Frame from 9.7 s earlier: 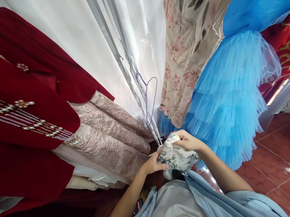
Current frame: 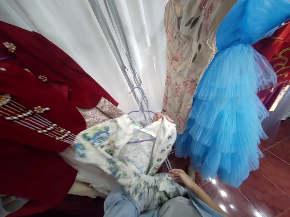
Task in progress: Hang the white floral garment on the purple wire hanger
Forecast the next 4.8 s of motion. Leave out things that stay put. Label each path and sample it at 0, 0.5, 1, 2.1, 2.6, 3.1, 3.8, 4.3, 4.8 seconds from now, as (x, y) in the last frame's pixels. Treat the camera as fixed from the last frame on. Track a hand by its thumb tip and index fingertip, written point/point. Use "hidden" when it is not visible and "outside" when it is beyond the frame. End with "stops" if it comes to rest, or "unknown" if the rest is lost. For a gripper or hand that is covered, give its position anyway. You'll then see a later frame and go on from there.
white floral garment: (131, 160) (140, 146) (149, 134) (151, 134) (151, 137) (150, 140) (155, 132) (147, 132) (164, 143)
right hand: (172, 171)/(170, 174) (178, 174)/(176, 177) (163, 153)/(161, 154) (165, 160)/(166, 163) (153, 126)/(155, 131) (146, 104)/(148, 110) (149, 111)/(152, 116) (159, 151)/(159, 154) (145, 149)/(143, 139)

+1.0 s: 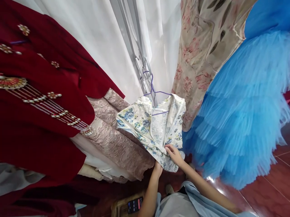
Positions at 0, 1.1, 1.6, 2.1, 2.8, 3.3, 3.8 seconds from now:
white floral garment: (153, 128) (155, 128) (156, 131) (155, 134) (162, 126) (153, 126) (169, 139)
left hand: (161, 150)/(165, 151) (167, 158)/(166, 154) (169, 157)/(167, 152) (146, 148)/(145, 145) (159, 98)/(159, 102) (121, 80)/(124, 89) unknown
right hand: (166, 148)/(165, 149) (167, 155)/(169, 157) (159, 121)/(160, 126) (155, 97)/(156, 104) (157, 105)/(160, 110) (162, 146)/(163, 149) (149, 143)/(148, 133)

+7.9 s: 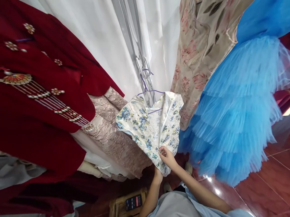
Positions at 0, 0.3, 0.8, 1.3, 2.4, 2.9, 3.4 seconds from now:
white floral garment: (152, 128) (154, 128) (152, 130) (155, 131) (159, 116) (152, 126) (170, 149)
left hand: (159, 153)/(163, 152) (163, 159)/(163, 155) (163, 160)/(162, 159) (172, 170)/(166, 162) (152, 90)/(151, 93) (113, 105)/(117, 109) (165, 143)/(168, 147)
right hand: (158, 153)/(160, 152) (161, 150)/(162, 150) (154, 139)/(158, 143) (146, 91)/(148, 97) (157, 124)/(158, 126) (156, 137)/(157, 139) (168, 151)/(170, 152)

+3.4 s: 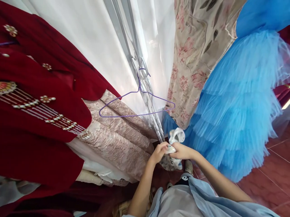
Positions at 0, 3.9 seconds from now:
white floral garment: (172, 151) (159, 142)
purple wire hanger: (138, 102) (130, 108)
left hand: (167, 146)/(170, 149) (115, 123)/(117, 125)

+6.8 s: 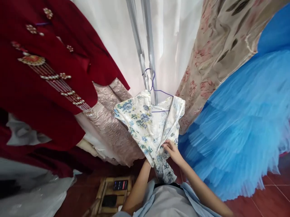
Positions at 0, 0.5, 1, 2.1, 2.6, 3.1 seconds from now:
white floral garment: (152, 130) (155, 121) (153, 125) (153, 131) (151, 129) (150, 125)
right hand: (164, 146)/(164, 145) (154, 161)/(155, 162) (153, 180)/(156, 166) (157, 154)/(158, 159) (153, 157)/(158, 161) (151, 144)/(153, 149)

